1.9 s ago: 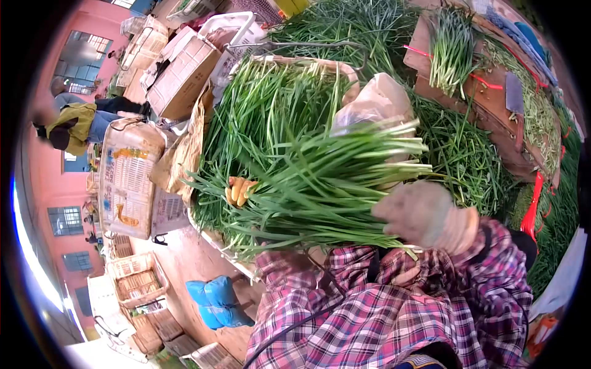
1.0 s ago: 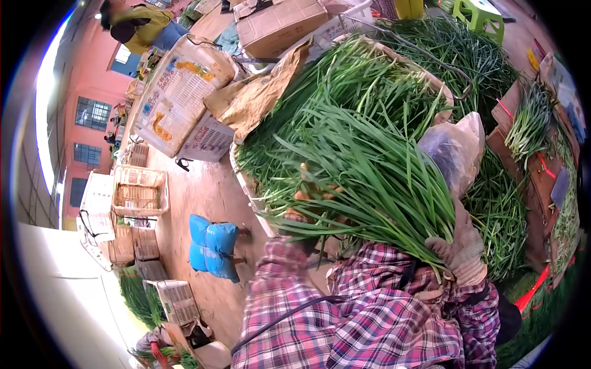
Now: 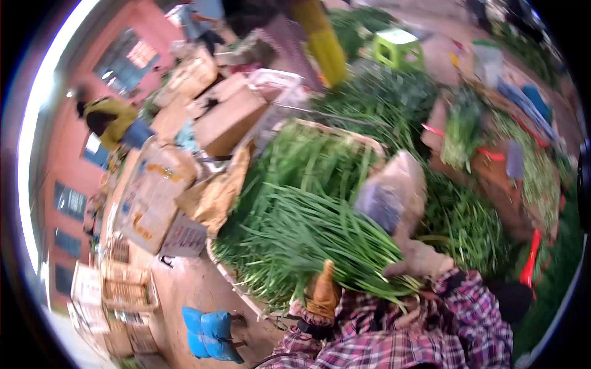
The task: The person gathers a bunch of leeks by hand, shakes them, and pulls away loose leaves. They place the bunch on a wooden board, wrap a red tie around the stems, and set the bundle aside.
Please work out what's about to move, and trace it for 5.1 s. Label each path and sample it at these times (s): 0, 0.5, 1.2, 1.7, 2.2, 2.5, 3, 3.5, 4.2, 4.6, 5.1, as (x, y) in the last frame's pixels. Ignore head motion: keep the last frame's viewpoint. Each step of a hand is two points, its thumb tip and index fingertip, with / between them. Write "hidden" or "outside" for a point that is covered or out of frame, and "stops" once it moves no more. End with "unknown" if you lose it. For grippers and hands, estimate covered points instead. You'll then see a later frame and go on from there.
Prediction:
bunch of green leeks: (328, 240) (316, 254) (294, 267) (476, 105) (504, 89) (500, 102) (506, 181) (501, 184) (505, 178) (507, 183) (511, 181)
left hand: (324, 262)/(336, 255) (305, 270)/(328, 254) (295, 277)/(306, 248) (482, 141)/(483, 126) (511, 134)/(513, 128) (512, 121)/(510, 121) (500, 163)/(499, 168) (488, 189)/(495, 202) (493, 195)/(499, 207) (498, 194)/(504, 207) (501, 192)/(509, 203)
right hand: (386, 272)/(390, 236) (369, 298)/(370, 256) (343, 307)/(340, 261) (477, 205)/(496, 153) (510, 150)/(513, 141) (503, 152)/(506, 147) (507, 196)/(497, 194) (496, 204)/(489, 207) (506, 216)/(507, 218) (496, 237)/(499, 237) (496, 234)/(500, 226)

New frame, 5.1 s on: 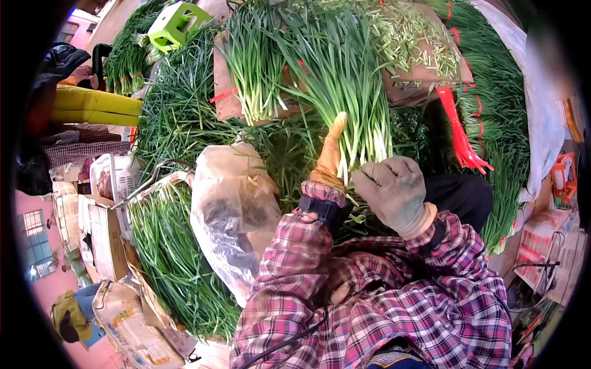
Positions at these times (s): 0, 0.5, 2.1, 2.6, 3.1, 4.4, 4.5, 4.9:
bunch of green leeks: (346, 88) (350, 85) (344, 84) (336, 67) (340, 76) (345, 87) stops
single thin leek stalk: hidden hidden (207, 195) (230, 236) stops
left hand: (342, 113)/(369, 112) (350, 111)/(375, 112) (366, 127)/(380, 129) (367, 133)/(367, 121) (349, 125)/(370, 122) (368, 138)/(370, 134) stops
right hand: (368, 186)/(365, 176) (363, 177)/(370, 169) (273, 248)/(265, 249) (323, 114)/(334, 103) (343, 83)/(348, 88) (370, 96)/(373, 102) (361, 74)/(370, 81) (356, 66)/(360, 71)

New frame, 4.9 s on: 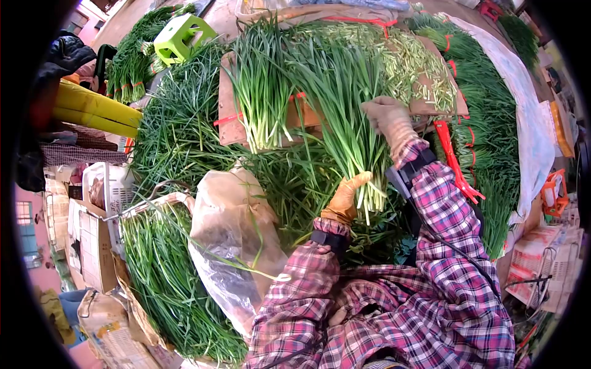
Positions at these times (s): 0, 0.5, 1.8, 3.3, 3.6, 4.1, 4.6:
bunch of green leeks: (349, 120) (351, 121) (361, 106) (359, 138) (359, 133) stops
left hand: (368, 173)/(370, 169) (364, 166)/(373, 164) (370, 192)/(338, 157) (337, 179)/(343, 176) (345, 186)/(348, 191) (174, 138)/(142, 131) (160, 189)/(168, 179)
right hand: (363, 102)/(365, 107) (381, 168)/(382, 167) (363, 158)/(359, 141) (360, 161)/(347, 167) (361, 162)/(350, 168) (367, 162)/(352, 162) (364, 166)/(354, 167)

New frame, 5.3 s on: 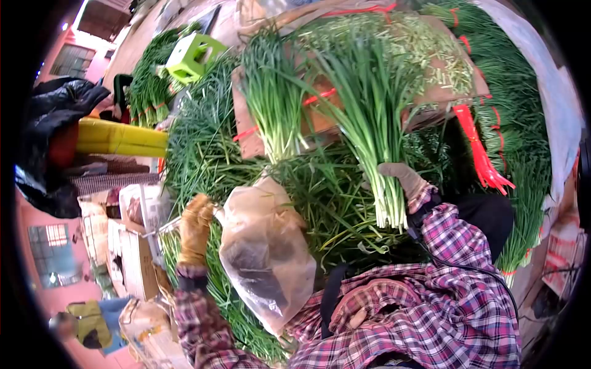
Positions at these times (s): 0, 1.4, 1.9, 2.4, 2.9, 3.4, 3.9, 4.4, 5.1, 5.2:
bunch of green leeks: (371, 129) (353, 155) (356, 151) (361, 149) (357, 151) (367, 151) (360, 143) (361, 148) (371, 147) (364, 153)
left hand: (209, 206)/(207, 195) (354, 196)/(377, 177) (358, 192)/(378, 177) (374, 191)/(381, 182) (373, 199)/(384, 187) (372, 207)/(379, 198) (370, 204)/(377, 202) (371, 206)/(381, 199) (367, 206)/(384, 201) (361, 202)/(380, 194)
right hand: (382, 165)/(372, 165) (418, 162)/(418, 155) (415, 178)/(417, 174) (392, 194)/(394, 185) (399, 192)/(399, 184) (388, 166)/(381, 162) (377, 169)/(377, 162) (409, 74)/(406, 65) (331, 232)/(315, 216) (404, 181)/(399, 171)

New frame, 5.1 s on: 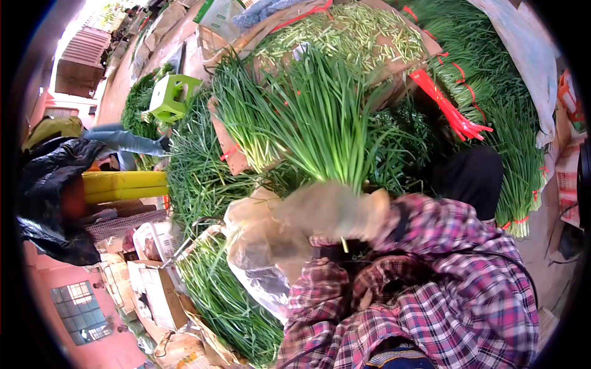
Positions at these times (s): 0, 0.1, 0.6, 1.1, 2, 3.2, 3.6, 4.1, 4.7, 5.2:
bunch of green leeks: (332, 134) (328, 141) (326, 134) (321, 129) (329, 136) (326, 144) (317, 140) stops
left hand: (343, 187)/(360, 179) (337, 185)/(355, 174) (337, 184)/(350, 172) (349, 186)/(348, 178) (350, 190)/(365, 184) (339, 187)/(361, 180) (343, 199)/(356, 186) (343, 196)/(355, 180) (335, 193)/(350, 180) (337, 194)/(353, 179)
right hand: (301, 213)/(285, 203) (368, 155)/(361, 147) (368, 208)/(367, 205) (345, 149)/(345, 144) (356, 98)/(354, 90) (356, 133)/(354, 124) (327, 170)/(324, 158) (347, 149)/(354, 138) (338, 165)/(332, 154) (338, 143)/(342, 134)

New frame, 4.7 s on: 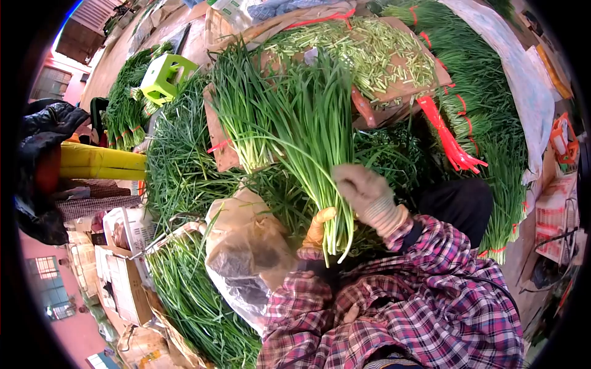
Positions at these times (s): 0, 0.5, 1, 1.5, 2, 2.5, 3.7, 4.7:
bunch of green leeks: (319, 152) (320, 154) (318, 152) (319, 158) (316, 158) (307, 127) (320, 147) (323, 152)
single long curved leek: (331, 180) (335, 177) (340, 177) (353, 192) (376, 181) (111, 171) hidden hidden
left hand: (333, 208)/(347, 195) (335, 208)/(350, 195) (343, 206)/(349, 203) (340, 208)/(352, 203) (340, 208)/(351, 196) (334, 209)/(342, 202) (347, 211)/(340, 190) (344, 211)/(341, 192)
right hand: (344, 179)/(340, 168) (344, 156)/(348, 148) (343, 188)/(348, 173) (354, 182)/(354, 176) (375, 178)/(363, 170) (119, 170)/(125, 169) (308, 57)/(312, 51) unknown

